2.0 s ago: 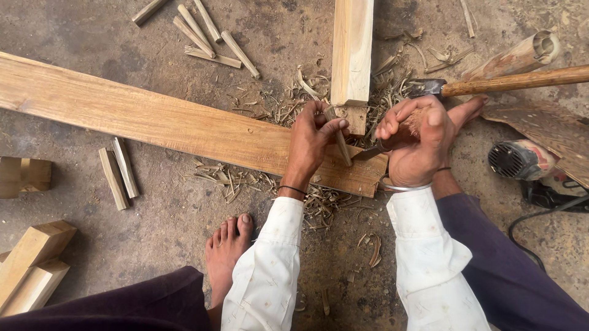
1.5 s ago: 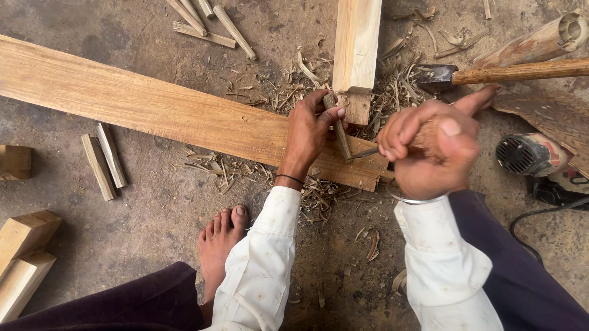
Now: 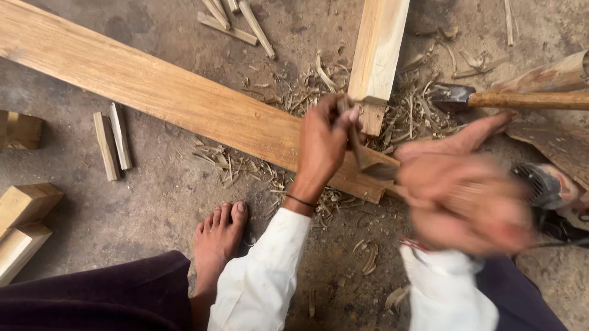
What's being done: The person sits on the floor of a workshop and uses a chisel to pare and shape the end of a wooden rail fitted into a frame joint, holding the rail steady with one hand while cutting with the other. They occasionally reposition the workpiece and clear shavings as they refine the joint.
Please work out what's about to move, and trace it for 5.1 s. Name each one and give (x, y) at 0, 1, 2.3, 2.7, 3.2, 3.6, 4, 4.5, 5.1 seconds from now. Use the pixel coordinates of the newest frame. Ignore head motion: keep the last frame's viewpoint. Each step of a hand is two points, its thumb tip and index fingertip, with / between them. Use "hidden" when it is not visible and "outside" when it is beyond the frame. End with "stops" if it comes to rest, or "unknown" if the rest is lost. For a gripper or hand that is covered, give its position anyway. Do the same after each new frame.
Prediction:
wooden-handled chisel: (419, 181) (393, 173) (407, 172) (407, 173) (410, 174) (408, 176) (411, 173) (407, 171) (441, 179)
left hand: (351, 118)/(350, 106) (348, 117)/(348, 101) (345, 121)/(350, 102) (343, 122)/(348, 105) (343, 123)/(348, 106) (349, 122)/(348, 108) (351, 115)/(348, 102) (343, 116)/(336, 100) (352, 119)/(350, 105)
right hand: (516, 194)/(427, 189) (455, 224)/(375, 182) (481, 170)/(464, 99) (489, 170)/(422, 171) (494, 173)/(425, 177) (485, 176)/(416, 175) (513, 182)/(429, 181) (484, 172)/(408, 170) (531, 213)/(454, 153)

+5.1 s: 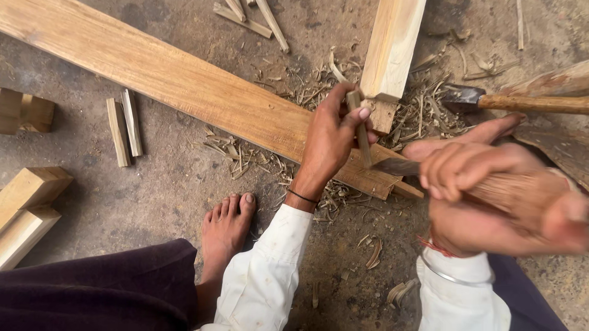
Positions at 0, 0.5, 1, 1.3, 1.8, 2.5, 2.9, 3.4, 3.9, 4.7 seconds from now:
wooden-handled chisel: (446, 177) (427, 178) (416, 159) (425, 161) (418, 164) (417, 167) (422, 168) (417, 172) (463, 182) (417, 164)
small wooden peg: (360, 129) (358, 127) (357, 133) (359, 135) (357, 135) (360, 133) (354, 141) (351, 147) (367, 143) (353, 143)
left hand: (357, 116)/(356, 102) (358, 113)/(355, 99) (369, 117)/(355, 104) (377, 121)/(362, 97) (374, 121)/(356, 97) (361, 115)/(362, 99) (357, 98)/(360, 117) (338, 96)/(344, 125) (338, 94)/(347, 124) (345, 103)/(356, 116)
right hand: (532, 212)/(460, 152) (511, 224)/(418, 187) (484, 153)/(432, 158) (515, 153)/(442, 159) (496, 161)/(436, 147) (479, 166)/(426, 172) (492, 167)/(432, 174) (482, 174)/(425, 178) (514, 192)/(429, 180) (491, 161)/(429, 162)

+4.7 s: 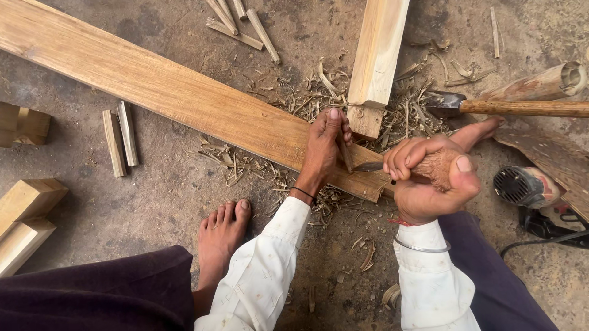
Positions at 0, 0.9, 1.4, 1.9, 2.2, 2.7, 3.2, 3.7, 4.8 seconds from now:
wooden-handled chisel: (402, 167) (388, 172) (403, 170) (396, 175) (388, 171) (390, 163) (391, 179) (396, 203) (424, 151)
small wooden peg: (343, 149) (340, 147) (342, 144) (344, 143) (321, 123) (251, 52) stops
small wooden peg: (128, 133) (128, 133) (128, 133) (128, 133) (128, 133) (128, 133) (131, 120) (338, 109) (351, 152)
left hand: (334, 110)/(344, 123) (330, 101)/(341, 110) (343, 119)/(348, 109) (340, 116)/(349, 104) (317, 102)/(320, 89) (167, 95)/(158, 76) (142, 128)/(123, 118) (325, 113)/(322, 106) (353, 139)/(360, 128)
right hand: (468, 162)/(413, 165) (438, 171)/(390, 177) (471, 167)/(422, 128) (473, 207)/(398, 188) (432, 170)/(393, 170) (441, 158)/(399, 163) (436, 183)/(404, 181) (427, 223)/(406, 209) (499, 148)/(450, 152)

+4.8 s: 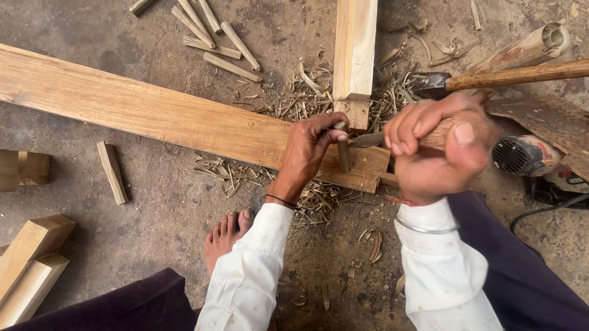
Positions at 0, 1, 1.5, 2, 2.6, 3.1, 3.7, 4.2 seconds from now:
wooden-handled chisel: (405, 138) (437, 143) (430, 147) (419, 146) (399, 152) (409, 152) (451, 154) (463, 158)
small wooden peg: (342, 147) (348, 151) (347, 151) (355, 147) (344, 152) (353, 150) stops
left hand: (343, 134)/(349, 122) (349, 133)/(354, 125) (346, 132)/(351, 123) (360, 132)/(364, 127) (350, 134)/(354, 130) (355, 133)/(357, 120) (355, 136)/(360, 125) (358, 136)/(360, 125)
right hand: (475, 125)/(432, 135) (523, 142)/(453, 143) (517, 137)/(448, 146) (513, 153)/(448, 159) (459, 144)/(414, 158) (536, 159)/(443, 156) (525, 157)/(453, 167) (528, 166)/(455, 162)

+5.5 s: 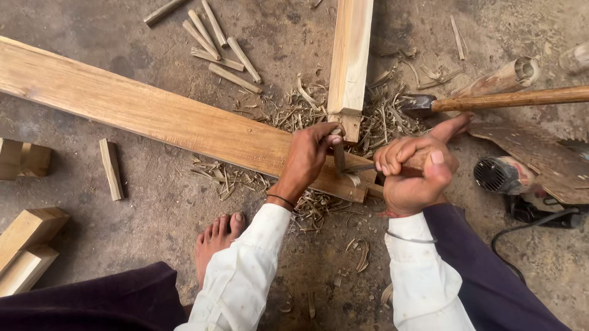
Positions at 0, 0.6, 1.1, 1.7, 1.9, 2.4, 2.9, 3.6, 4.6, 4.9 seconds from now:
wooden-handled chisel: (387, 165) (405, 150) (446, 160) (382, 164) (385, 161) (386, 164) (422, 155) (386, 174) (399, 200) (374, 174)
small wooden peg: (339, 152) (345, 157) (344, 157) (344, 154) (345, 154) (347, 153) (345, 155) (326, 149) (339, 137) (343, 131)
left hand: (342, 137)/(345, 131) (346, 139)/(347, 130) (346, 142)/(348, 133) (349, 140)/(350, 130) (349, 137)/(350, 127) (350, 136)/(351, 124) (349, 139)/(351, 127) (310, 139)/(313, 127) (338, 150)/(334, 152) (346, 146)/(334, 147)
right hand: (430, 157)/(401, 165) (488, 161)/(428, 154) (465, 165)/(414, 168) (448, 161)/(409, 165) (458, 155)/(406, 162) (425, 150)/(395, 160) (475, 170)/(421, 164) (417, 172)/(392, 169) (401, 226)/(406, 209) (377, 199)/(381, 179)

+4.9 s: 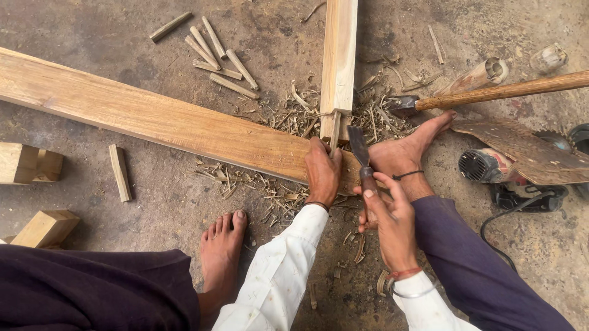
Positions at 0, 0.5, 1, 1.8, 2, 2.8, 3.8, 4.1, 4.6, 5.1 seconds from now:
wooden-handled chisel: (365, 171) (361, 178) (356, 200) (358, 189) (357, 185) (363, 202) (360, 205) (360, 205) (353, 172) (351, 154)
left hand: (339, 149)/(328, 149) (337, 163)/(338, 158) (338, 165)/(333, 163) (337, 169)/(335, 166) (337, 169)/(335, 167) (338, 167)/(334, 164) (335, 169)/(330, 166) (335, 169)/(331, 166) (333, 170)/(332, 164) (339, 167)/(333, 164)
right hand: (369, 194)/(373, 177) (364, 194)/(367, 181) (355, 220)/(363, 201) (354, 212)/(361, 195) (355, 204)/(360, 188) (360, 215)/(366, 198) (358, 222)/(362, 205) (357, 216)/(363, 200) (355, 189)/(359, 177) (354, 172)/(358, 159)

